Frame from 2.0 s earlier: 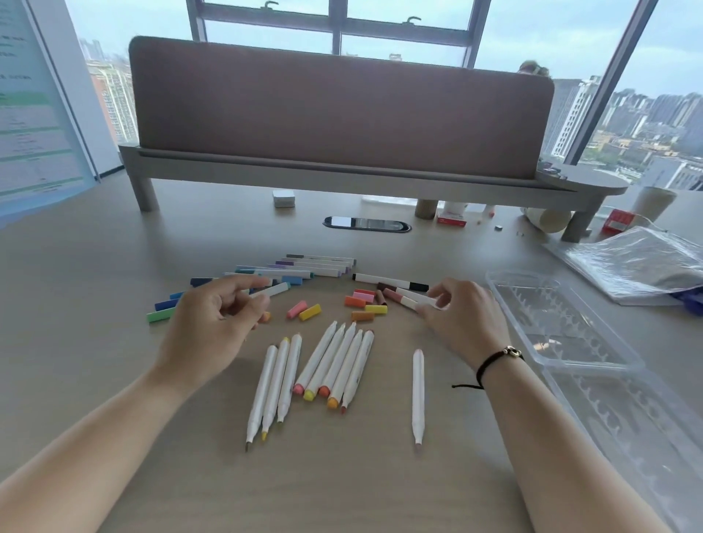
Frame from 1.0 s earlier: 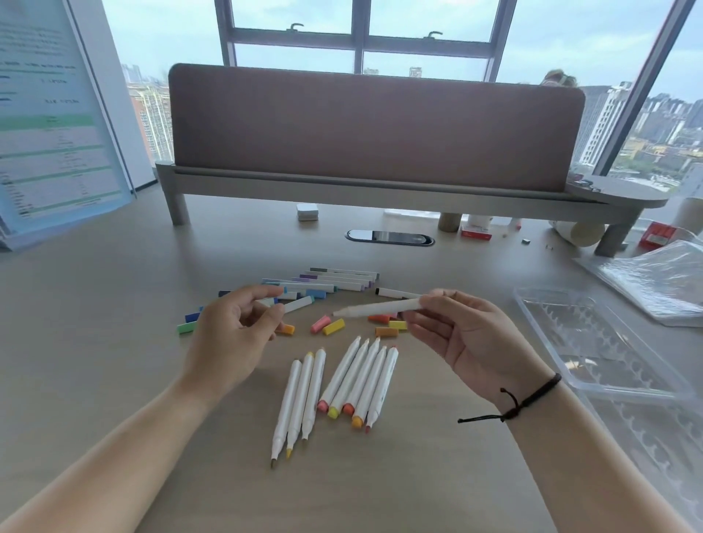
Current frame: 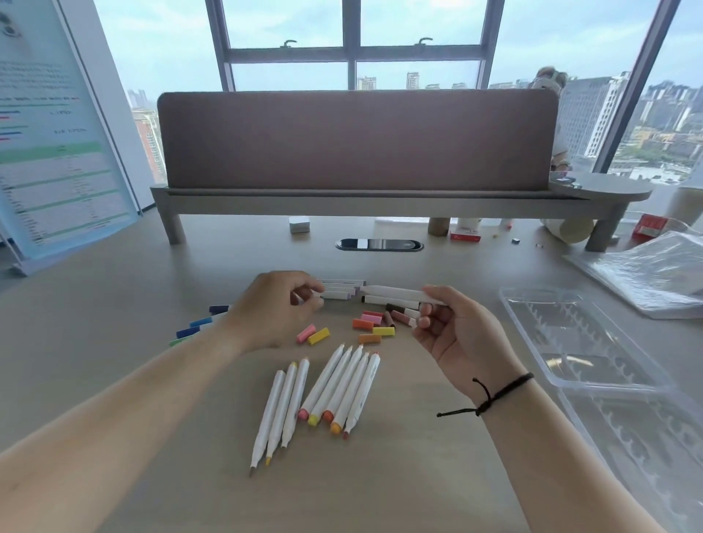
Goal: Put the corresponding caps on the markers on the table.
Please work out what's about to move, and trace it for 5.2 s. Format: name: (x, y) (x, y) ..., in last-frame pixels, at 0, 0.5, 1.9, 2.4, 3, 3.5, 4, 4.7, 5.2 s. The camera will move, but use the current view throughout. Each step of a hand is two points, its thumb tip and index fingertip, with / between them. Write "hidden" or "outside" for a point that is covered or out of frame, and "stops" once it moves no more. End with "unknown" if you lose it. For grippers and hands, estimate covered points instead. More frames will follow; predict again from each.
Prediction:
white marker with pink end: (398, 293) (430, 280) (404, 293) (350, 317) (334, 330) (364, 307) (426, 323) (421, 323) (426, 330)
pink marker cap: (371, 319) hidden (315, 312) (295, 332) (300, 347) (340, 292) (407, 305) stops
left hand: (319, 297)/(325, 288) (389, 314)/(383, 318) (318, 315)/(323, 308) (296, 338)/(306, 328) (295, 347)/(302, 359) (288, 339)/(292, 315) (274, 332)/(281, 313) stops
right hand: (421, 290)/(424, 295) (430, 287)/(438, 284) (408, 295)/(409, 296) (363, 323)/(360, 318) (333, 338)/(338, 336) (379, 321)/(384, 320) (445, 332)/(443, 340) (410, 322)/(413, 318) (319, 382)/(324, 386)

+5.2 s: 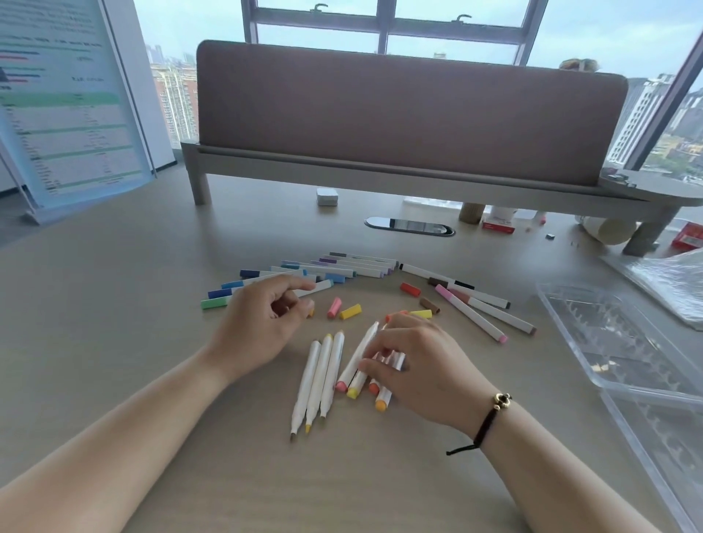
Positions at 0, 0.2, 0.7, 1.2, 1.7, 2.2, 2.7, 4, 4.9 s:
white marker with lemon-yellow end: (361, 375) (365, 388) (379, 388) (464, 284) (474, 286) (453, 288) (392, 307) (399, 303) (461, 313)
lemon-yellow marker cap: (421, 314) (421, 314) (421, 314) (421, 314) (405, 299) (386, 282) (323, 281) (340, 309) (444, 298)
white marker with orange end: (384, 396) (387, 402) (406, 391) (423, 382) stops
white marker with red-orange end: (376, 384) (377, 391) (393, 382) (408, 374) stops
left hand: (309, 300)/(318, 284) (303, 295)/(311, 280) (305, 299)/(314, 283) (345, 300)/(351, 289) (434, 313)/(421, 315) (387, 297)/(388, 281) (327, 286)/(327, 276) (344, 314)/(348, 308) (309, 284)/(316, 274)
right hand: (358, 358)/(363, 362) (352, 362)/(364, 369) (371, 359)/(378, 358) (463, 285)/(467, 282) (473, 285)/(477, 284) (446, 293)/(448, 289) (396, 320)/(395, 306) (404, 308)/(396, 310) (476, 321)/(474, 325)

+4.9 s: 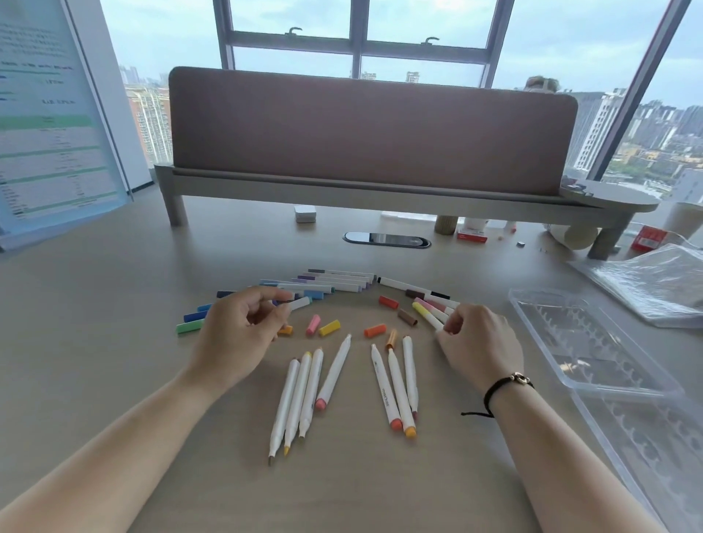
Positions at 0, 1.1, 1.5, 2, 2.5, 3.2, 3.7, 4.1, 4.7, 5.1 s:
white marker with lemon-yellow end: (437, 324) hidden hidden hidden (456, 338) stops
white marker with red end: (411, 375) (413, 332) (406, 305) (437, 288) (471, 282) (392, 301) (378, 315) (380, 318) (420, 309) (430, 324)
red marker cap: (389, 302) (389, 302) (389, 302) (389, 302) (392, 303) (324, 311) (327, 321) (328, 325) (399, 291) (418, 313)
left hand: (286, 304)/(293, 293) (272, 298)/(278, 286) (282, 305)/(290, 292) (299, 310)/(307, 297) (389, 300)/(400, 300) (324, 322)/(329, 311) (324, 328)/(334, 319) (327, 331)/(338, 323) (298, 302)/(303, 288) (286, 295)/(294, 284)
right hand: (452, 332)/(449, 335) (414, 318)/(417, 330) (405, 308)/(400, 303) (430, 292)/(427, 294) (462, 282)/(465, 287) (394, 309)/(387, 312) (373, 322)/(366, 317) (376, 329)/(366, 329) (424, 319)/(430, 328) (441, 329)/(437, 331)

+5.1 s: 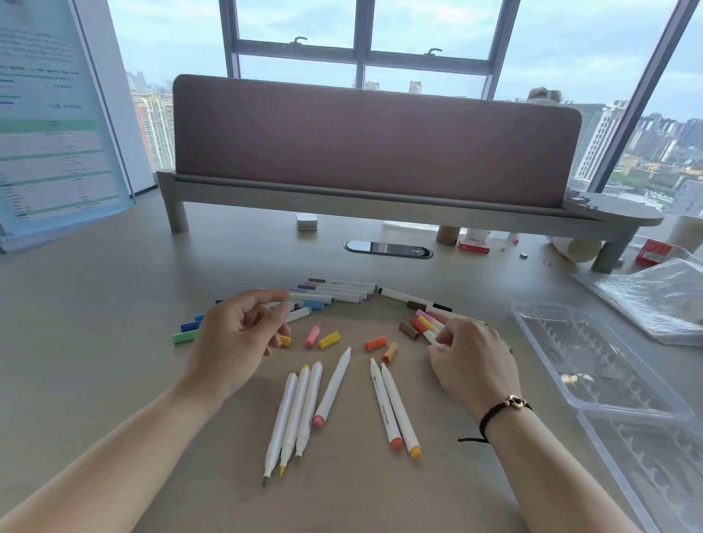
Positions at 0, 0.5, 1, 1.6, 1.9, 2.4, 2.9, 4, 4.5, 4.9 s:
white marker with brown end: (280, 426) (280, 426) (280, 426) (281, 430) (291, 428) (288, 402) (296, 313) (317, 333) (389, 303) (408, 327)
brown marker cap: (408, 331) (408, 331) (408, 331) (408, 331) (408, 337) (410, 348) (378, 336) (368, 337) (419, 316) hidden
white marker with golden-yellow end: (294, 419) (294, 419) (294, 419) (294, 430) (303, 432) (298, 414) stops
left hand: (285, 306)/(293, 296) (282, 306)/(288, 299) (311, 371)/(272, 386) (325, 398)/(281, 405) (337, 403)/(292, 405) (327, 376)/(292, 395) (289, 304)/(302, 309) (315, 337)/(322, 336) (303, 321)/(289, 286) (290, 321)/(296, 314)
right hand: (443, 343)/(438, 345) (359, 378)/(367, 380) (365, 363)/(375, 371) (430, 323)/(428, 333) (417, 340)/(402, 327) (420, 348)/(405, 345) (384, 335)/(373, 324) (378, 352)/(366, 342) (415, 324)/(421, 323) (432, 346)/(431, 342)

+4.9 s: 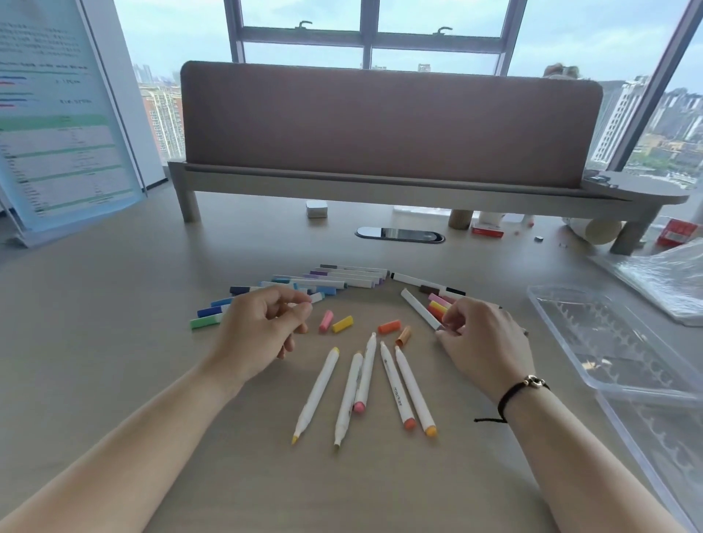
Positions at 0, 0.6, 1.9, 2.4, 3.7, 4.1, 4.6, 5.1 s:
white marker with golden-yellow end: (316, 395) (314, 399) (270, 276) (314, 298) (331, 306) (331, 309) (330, 310) (388, 296)
golden-yellow marker cap: (342, 324) (342, 324) (338, 324) (423, 298) (387, 313) (387, 315) (383, 320) hidden
left hand: (304, 305)/(311, 299) (343, 381)/(315, 381) (272, 277)/(276, 279) (307, 296)/(315, 296) (324, 308)/(334, 307) (335, 313)/(335, 313) (335, 312)/(335, 315) (334, 314)/(333, 298)
right hand: (446, 329)/(446, 326) (396, 313)/(407, 333) (337, 317)/(334, 319) (422, 299)/(414, 287) (394, 322)/(386, 318) (397, 322)/(386, 320) (388, 328)/(385, 327) (409, 313)/(415, 316)

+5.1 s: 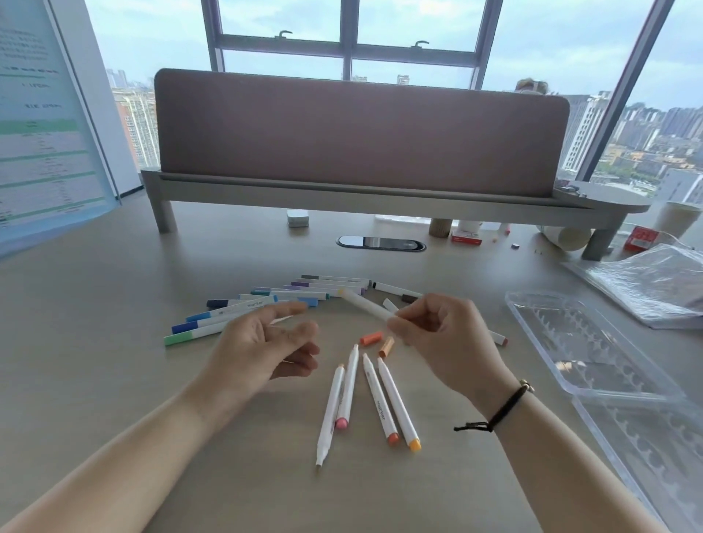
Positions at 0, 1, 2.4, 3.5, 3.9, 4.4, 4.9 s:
white marker with golden-yellow end: (369, 307) (392, 308) stops
white marker with orange end: (399, 404) (399, 405) (419, 321) (369, 328) (367, 328) (383, 318) (384, 320)
orange marker cap: hidden hidden hidden (312, 313) (322, 325) stops
left hand: (313, 327)/(313, 310) (294, 324)/(299, 315) (324, 318)/(329, 316) (305, 320)/(306, 305) (315, 333)/(319, 317) (321, 332)/(326, 322) (319, 332)/(326, 323)
right hand: (390, 323)/(396, 327) (382, 385)/(410, 394) (415, 311)/(415, 322) (376, 335)/(373, 329) (369, 335)/(374, 330) (377, 326)/(367, 326) (374, 331)/(367, 331)

